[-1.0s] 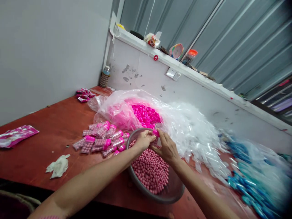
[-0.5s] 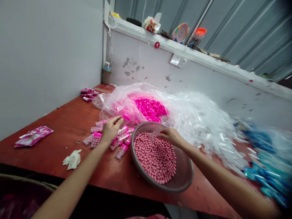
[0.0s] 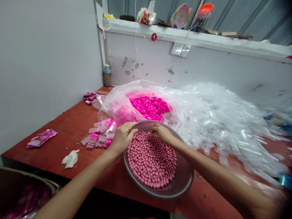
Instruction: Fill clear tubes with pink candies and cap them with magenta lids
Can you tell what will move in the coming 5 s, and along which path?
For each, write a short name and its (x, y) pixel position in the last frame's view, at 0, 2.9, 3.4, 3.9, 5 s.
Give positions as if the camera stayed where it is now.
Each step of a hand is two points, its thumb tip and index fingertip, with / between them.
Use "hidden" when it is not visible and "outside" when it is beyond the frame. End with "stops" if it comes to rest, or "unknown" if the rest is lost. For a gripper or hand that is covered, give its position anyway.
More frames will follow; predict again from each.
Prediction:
clear plastic tube: (150, 135) hidden hidden (142, 134) (115, 120)
magenta lid: hidden hidden hidden (143, 127) (120, 115)

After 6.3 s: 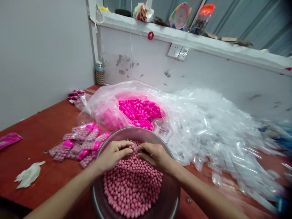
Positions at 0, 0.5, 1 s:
clear plastic tube: (133, 150) (128, 142) (125, 140)
left hand: (133, 150)/(138, 149) (130, 141)/(131, 140) (127, 139)/(128, 135)
right hand: (138, 156)/(136, 153) (157, 118)/(157, 119) (159, 117)/(159, 116)

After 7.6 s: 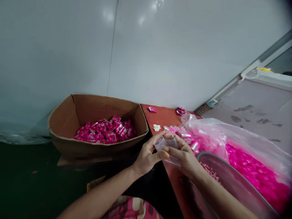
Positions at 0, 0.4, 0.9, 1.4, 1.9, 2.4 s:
bunch of empty clear tubes: (167, 148) (166, 148) (163, 148) (163, 150) (163, 149) (182, 167)
left hand: (168, 153)/(166, 132) (157, 138)/(158, 135) (160, 143)/(157, 137) (150, 137)/(148, 132) (162, 146)/(158, 145) (175, 164)/(177, 153)
right hand: (166, 148)/(168, 138) (165, 139)/(162, 134) (167, 133)/(160, 148) (170, 126)/(160, 134) (176, 134)/(165, 131) (198, 182)/(207, 149)

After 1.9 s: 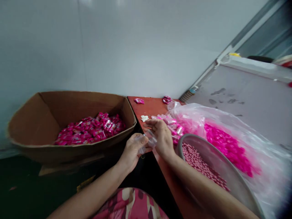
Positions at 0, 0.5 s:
bunch of empty clear tubes: (148, 141) (166, 155)
left hand: (147, 138)/(143, 137) (160, 153)/(162, 141)
right hand: (158, 124)/(149, 123) (178, 168)/(185, 135)

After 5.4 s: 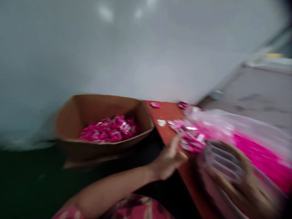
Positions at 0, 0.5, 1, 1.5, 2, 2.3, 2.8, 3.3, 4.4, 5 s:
clear plastic tube: hidden hidden hidden (246, 162) (250, 162) (248, 160) (242, 159) (236, 152) (263, 175) (252, 162)
left hand: (189, 154)/(188, 136) (213, 154)/(199, 139) (225, 158)/(214, 141) (238, 158)/(239, 155) (250, 165)/(255, 164) (246, 163)/(248, 162) (240, 159)/(244, 156) (243, 151)/(245, 151) (263, 173)/(267, 176) (260, 162)/(254, 162)

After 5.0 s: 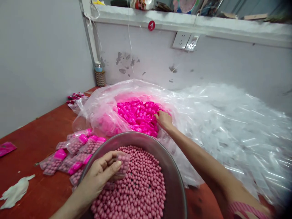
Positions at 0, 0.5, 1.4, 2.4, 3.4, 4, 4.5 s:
clear plastic tube: (120, 165) (115, 165) (97, 196) (89, 185) (67, 192) (22, 183) outside
magenta lid: hidden hidden (96, 188) (93, 168) (69, 174) (33, 173) (10, 171)
clear plastic tube: hidden hidden hidden hidden hidden (106, 184) (110, 174)
left hand: (122, 161)/(125, 153) (122, 165)/(129, 158) (119, 179)/(120, 182) (114, 163)/(117, 163) (107, 160)/(110, 161) (83, 149)/(87, 138) (97, 163)/(105, 153)
right hand: (156, 115)/(156, 116) (155, 127)/(155, 127) (128, 179)/(115, 170) (114, 174)/(113, 149) (103, 173)/(103, 142) (119, 176)/(121, 174) (123, 161)/(123, 163)

